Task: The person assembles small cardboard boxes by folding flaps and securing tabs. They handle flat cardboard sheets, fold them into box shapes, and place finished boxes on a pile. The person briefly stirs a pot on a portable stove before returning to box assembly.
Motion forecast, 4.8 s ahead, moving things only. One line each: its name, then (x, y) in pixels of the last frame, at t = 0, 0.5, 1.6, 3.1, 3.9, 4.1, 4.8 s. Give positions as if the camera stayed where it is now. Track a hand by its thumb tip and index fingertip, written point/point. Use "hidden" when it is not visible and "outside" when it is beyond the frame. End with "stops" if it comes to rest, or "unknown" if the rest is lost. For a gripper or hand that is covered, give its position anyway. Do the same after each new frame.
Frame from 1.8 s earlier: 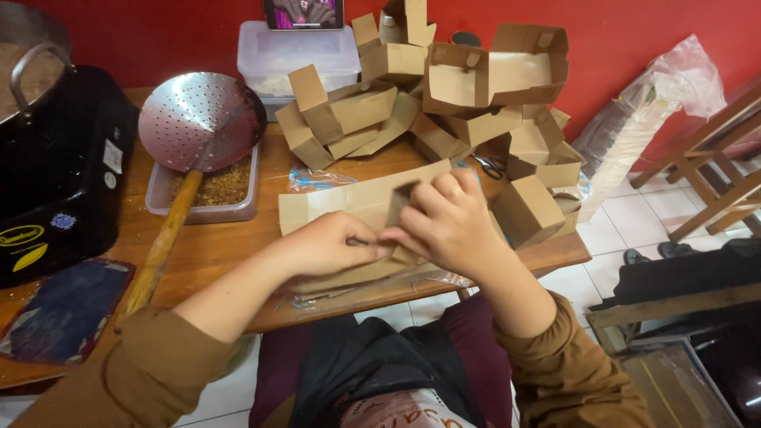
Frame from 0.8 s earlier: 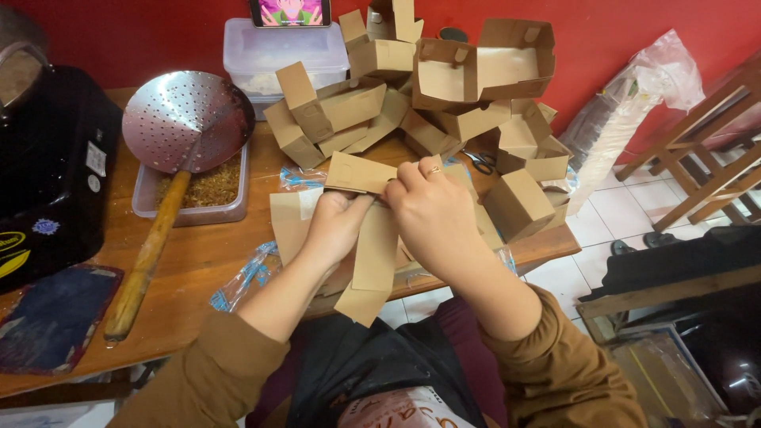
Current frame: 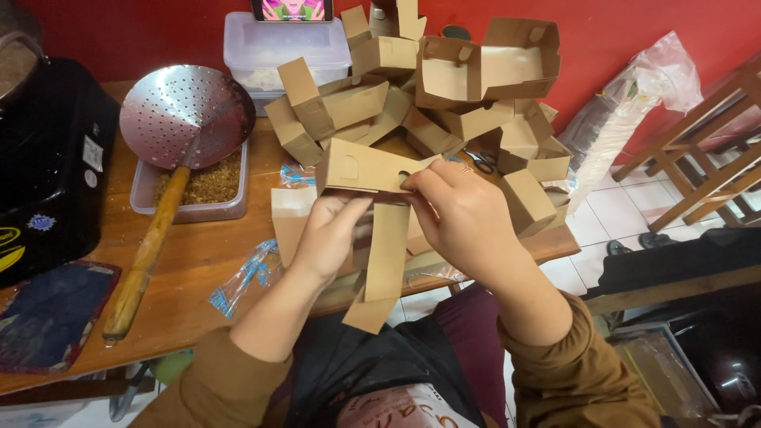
brown cardboard clamshell box: (375, 208) (357, 221) (351, 222) (348, 228) (333, 209) (320, 191) (346, 211)
left hand: (378, 193)/(391, 196) (378, 222)/(379, 214) (379, 234)/(377, 228) (344, 231)/(352, 226) (360, 222)/(374, 223) (346, 221)/(361, 218) (373, 240)/(369, 225)
right hand: (410, 192)/(412, 190) (403, 212)/(398, 216) (393, 231)/(400, 237) (378, 240)/(371, 234) (391, 241)/(368, 226) (380, 273)/(369, 231) (389, 238)/(382, 202)

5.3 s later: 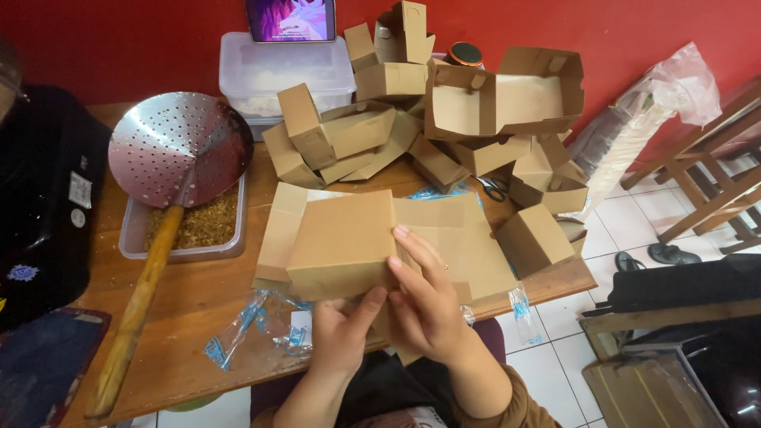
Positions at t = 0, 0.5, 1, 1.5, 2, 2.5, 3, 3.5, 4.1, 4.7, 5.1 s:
brown cardboard clamshell box: (352, 256) (344, 251) (366, 285) (364, 283) (359, 272) (366, 274) (363, 267) (362, 261) (367, 258) (362, 257) (372, 262)
left hand: (381, 289)/(377, 265) (315, 247)/(334, 228) (452, 372)/(437, 301) (403, 298)/(406, 282) (405, 285)/(407, 273) (404, 298)/(407, 285) (391, 293)/(393, 291) (391, 298)/(396, 297) (394, 300)/(397, 278) (388, 301)/(396, 290) (390, 300)/(389, 280)
right hand: (401, 293)/(393, 260) (389, 318)/(396, 273) (416, 296)/(408, 258) (423, 284)/(408, 262) (412, 289)/(418, 287) (414, 301)/(420, 299) (409, 302)/(409, 301) (403, 297)/(411, 308) (409, 306)/(413, 311) (409, 302)/(419, 317) (408, 301)/(421, 310)

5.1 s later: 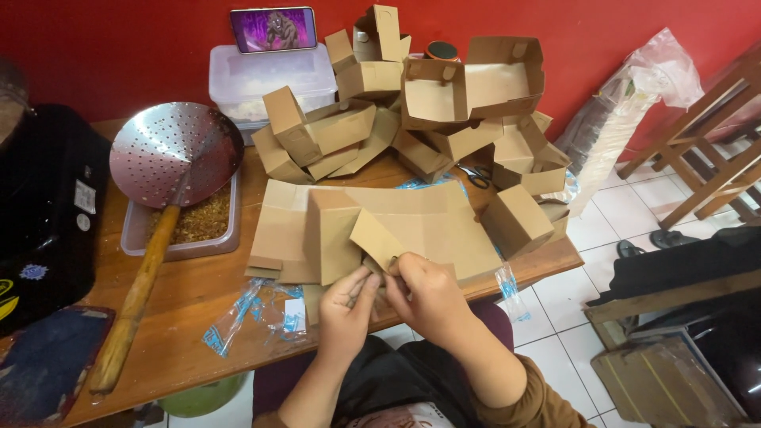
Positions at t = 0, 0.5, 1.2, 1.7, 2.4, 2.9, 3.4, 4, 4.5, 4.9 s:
brown cardboard clamshell box: (354, 245) (356, 248) (348, 249) (349, 243) (318, 230) (378, 249) (355, 240) (351, 254) (360, 272) (358, 253)
left hand: (375, 281)/(374, 264) (377, 288)/(375, 273) (370, 291)/(364, 272) (361, 283)/(360, 262) (337, 271)/(335, 251) (319, 248)/(334, 244) (368, 259)/(356, 240) (358, 263)/(360, 258) (376, 278)/(374, 272) (375, 273)/(373, 256)
right hand: (388, 278)/(401, 285) (386, 282)/(403, 288) (379, 279)/(395, 285) (373, 278)/(381, 282) (366, 302)/(344, 283) (416, 260)/(447, 223) (405, 262)/(385, 250) (372, 261)/(378, 259) (383, 266)/(388, 267) (380, 266)/(385, 269)

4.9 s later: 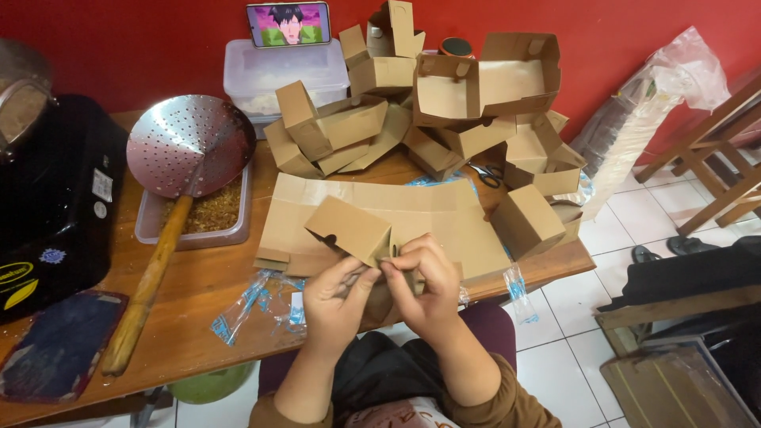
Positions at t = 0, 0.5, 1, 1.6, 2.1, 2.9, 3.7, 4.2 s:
brown cardboard clamshell box: (363, 247) (354, 238) (352, 238) (357, 254) (405, 241) (378, 280) (366, 243) (384, 246)
left hand: (379, 268)/(377, 251) (366, 257)/(361, 241) (369, 274)/(371, 257) (351, 265)/(345, 260) (347, 296)/(267, 253) (332, 346)/(306, 241) (368, 339)/(314, 243) (347, 301)/(337, 245)
right hand: (384, 261)/(388, 264) (382, 262)/(382, 255) (374, 266)/(378, 268) (360, 288)/(386, 253) (426, 271)/(462, 237) (461, 258)/(424, 234) (411, 275)/(399, 245) (427, 273)/(424, 242)

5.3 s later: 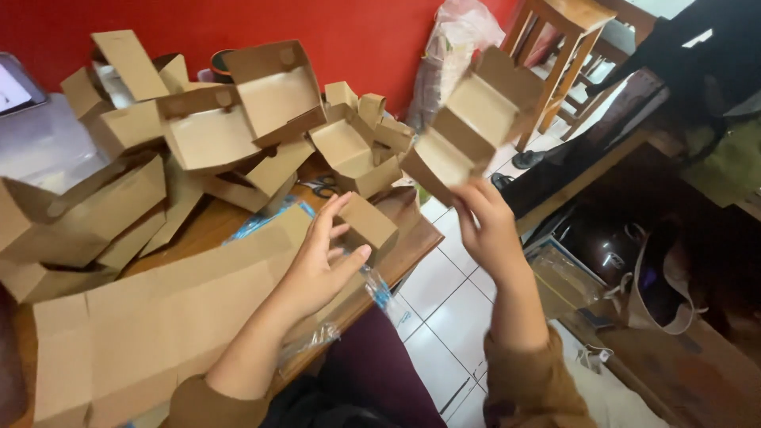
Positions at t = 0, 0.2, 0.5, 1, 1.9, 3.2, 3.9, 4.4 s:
brown cardboard clamshell box: (471, 128) (404, 86) (369, 127) (355, 125) hidden hidden hidden hidden
left hand: (367, 255)/(348, 196) (382, 242)/(370, 185) (378, 237)/(368, 189) (351, 278)/(337, 222) outside outside outside outside
right hand: (454, 197)/(447, 190) (413, 150)/(400, 143) (384, 166)/(377, 147) (373, 176)/(362, 151) outside outside outside outside

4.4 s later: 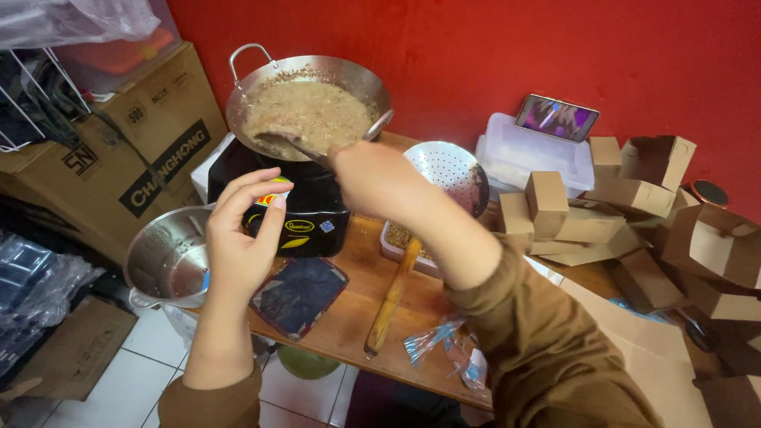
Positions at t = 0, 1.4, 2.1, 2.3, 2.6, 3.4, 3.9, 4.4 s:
metal spatula with dark handle: (312, 155) (301, 149) (370, 132) (371, 139) (340, 152) (310, 142) (374, 124) (369, 135)
left hand: (280, 197)/(289, 186) (287, 202)/(296, 190) (282, 209)/(291, 197) (274, 206)/(285, 196) (274, 208)/(280, 196) (270, 219)/(277, 208) (279, 216)/(289, 205) (310, 198)/(318, 184)
right hand: (346, 188)/(353, 184) (337, 190)/(335, 180) (397, 136)/(398, 146) (396, 135)/(413, 145) (366, 166)/(371, 163) (357, 173)/(353, 157) (447, 114)/(419, 110) (395, 143)/(400, 145)

